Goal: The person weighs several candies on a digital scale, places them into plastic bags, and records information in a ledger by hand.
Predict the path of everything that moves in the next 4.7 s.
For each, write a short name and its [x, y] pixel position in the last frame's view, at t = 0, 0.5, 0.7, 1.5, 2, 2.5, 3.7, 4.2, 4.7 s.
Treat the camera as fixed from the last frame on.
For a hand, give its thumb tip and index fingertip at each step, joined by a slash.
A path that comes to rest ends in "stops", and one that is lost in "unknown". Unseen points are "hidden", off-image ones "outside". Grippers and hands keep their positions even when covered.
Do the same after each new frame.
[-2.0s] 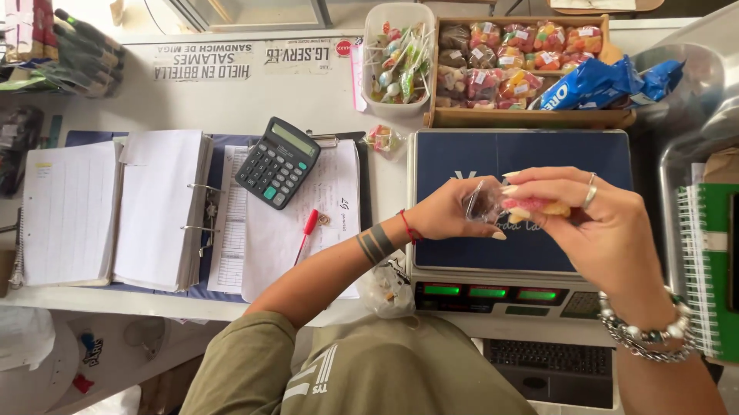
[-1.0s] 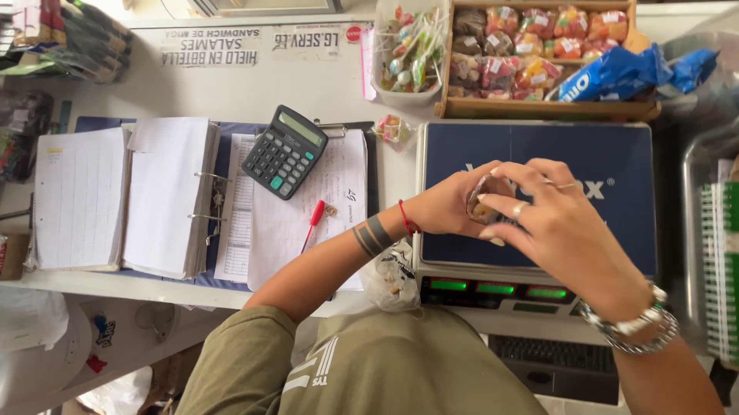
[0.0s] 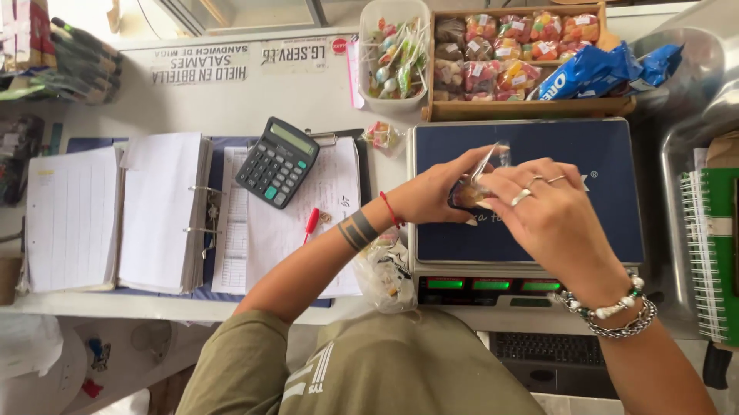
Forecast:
large printed plastic bag of candies: [385, 274] [385, 274] [385, 274] [381, 262] [376, 257] [381, 250] [383, 258] [386, 271] [385, 276]
left hand: [473, 223]/[497, 148] [438, 229]/[447, 151] [369, 276]/[385, 199] [376, 299]/[371, 228] [370, 292]/[365, 219] [363, 273]/[378, 215] [375, 263]/[396, 229] [371, 264]/[395, 231] [335, 244]/[382, 214]
right hand: [490, 199]/[483, 183] [486, 231]/[490, 194] [442, 327]/[433, 307] [375, 289]/[376, 295] [364, 277]/[366, 281] [367, 274]/[367, 281] [384, 291]/[384, 293] [381, 311]/[380, 304] [477, 291]/[480, 284]

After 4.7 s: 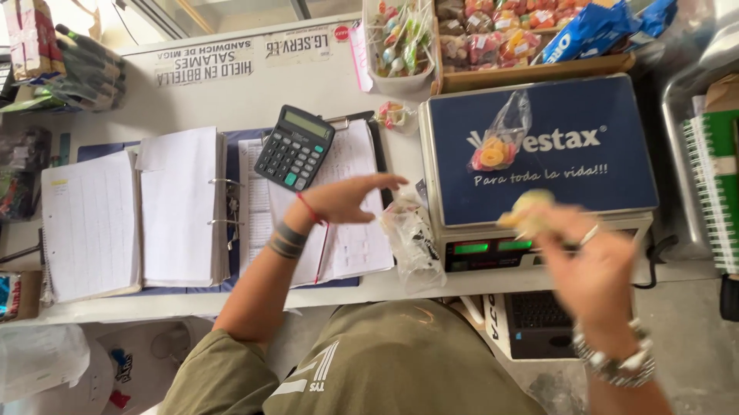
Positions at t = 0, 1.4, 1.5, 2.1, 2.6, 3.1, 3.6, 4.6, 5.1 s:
small clear bag for gummy rings: [498, 145] [502, 145] [503, 148] [510, 142] [516, 141] [495, 162] [498, 154] [505, 150] [460, 100]
handful of yellow-green gummies: [525, 213] [511, 136] [509, 141] hidden hidden hidden hidden hidden hidden
left hand: [365, 215]/[409, 181] [513, 105]/[511, 110] [521, 110]/[513, 116] [523, 113]/[519, 95] [487, 128]/[489, 119] [471, 192]/[498, 118] [471, 192]/[498, 124] [396, 124]/[425, 107] [391, 105]/[398, 102]
right hand: [521, 228]/[524, 220] [536, 131]/[536, 123] [533, 131]/[533, 125] [530, 152]/[530, 123] [546, 114]/[553, 114] [514, 147]/[515, 142] [524, 165]/[530, 126] [542, 102]/[555, 77] [489, 98]/[480, 87]

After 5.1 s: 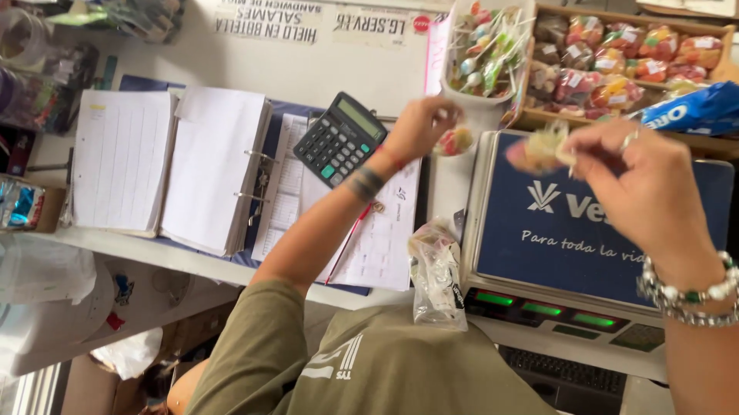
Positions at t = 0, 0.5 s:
small clear bag for gummy rings: [538, 151] [448, 146]
small clear packet of mixed gummies: [454, 141] [442, 124]
left hand: [453, 122]/[462, 121] [426, 104]/[428, 79]
right hand: [573, 161]/[567, 147] [454, 128]/[452, 107]

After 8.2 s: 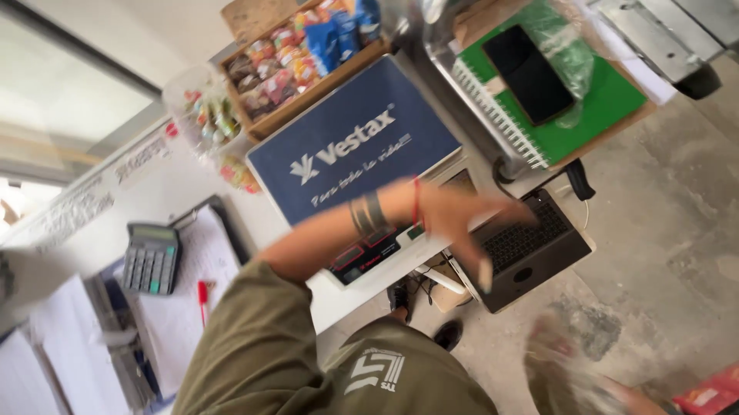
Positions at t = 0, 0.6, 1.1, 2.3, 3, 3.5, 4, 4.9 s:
large printed plastic bag of candies: [566, 369] outside outside outside outside outside outside outside
left hand: [490, 283]/[533, 219] outside outside/[440, 405] outside outside outside outside outside
right hand: [667, 412]/[632, 350] [515, 412]/outside [456, 402]/[467, 375] outside outside outside outside outside

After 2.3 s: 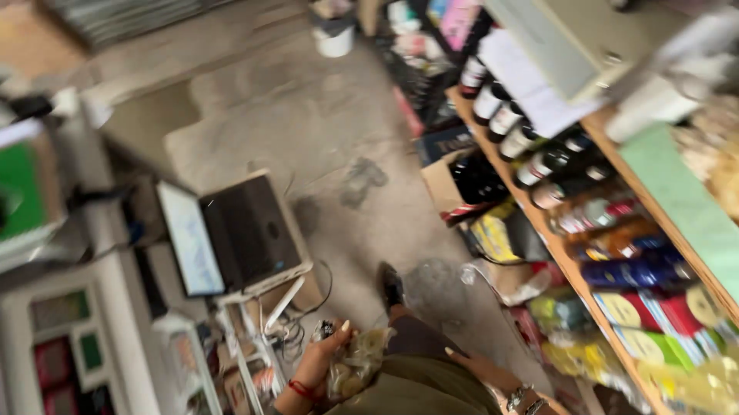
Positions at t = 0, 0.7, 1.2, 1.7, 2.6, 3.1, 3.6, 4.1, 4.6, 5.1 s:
large printed plastic bag of candies: [353, 360] [409, 222] [425, 162] [423, 170] [354, 358] [335, 382] [326, 389] [326, 371] [323, 373] [321, 365]
thin rubber band: hidden hidden hidden hidden [375, 316] [324, 361] [283, 399] [286, 402] [276, 402] [284, 337]
left hand: [349, 325]/[344, 331] [406, 199]/[399, 201] [421, 143]/[412, 147] [416, 150]/[408, 155] [333, 339]/[307, 313] [331, 346]/[294, 341] [289, 414]/[284, 408] outside [287, 393]/outside [297, 358]/[287, 350]
right hand: [446, 351]/[441, 365] outside outside outside [365, 312]/[390, 310] outside [306, 396]/[278, 408] [313, 383]/[283, 393] [298, 376]/[272, 374] [265, 319]/[279, 312]

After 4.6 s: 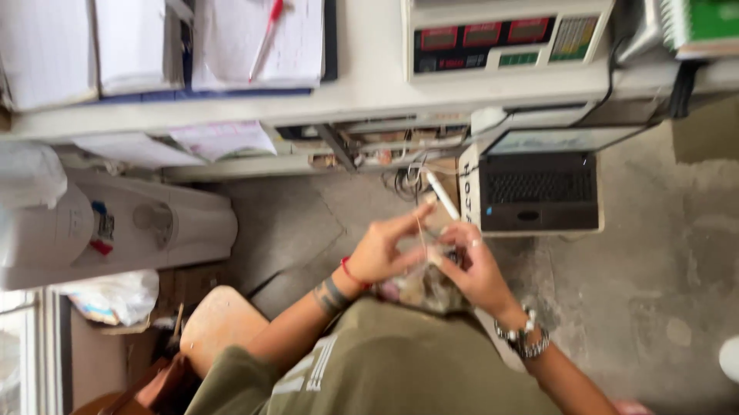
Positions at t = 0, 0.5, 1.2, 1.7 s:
large printed plastic bag of candies: [425, 284] [437, 290] [436, 291] [435, 302]
thin rubber band: [423, 236] [481, 267] [445, 265] hidden
left hand: [430, 254]/[429, 201] [455, 272]/[461, 259] [442, 286]/[429, 226] [414, 310]/[425, 283]
right hand: [433, 260]/[443, 235] [513, 264]/[509, 273] [434, 275]/[430, 246] [430, 272]/[448, 276]

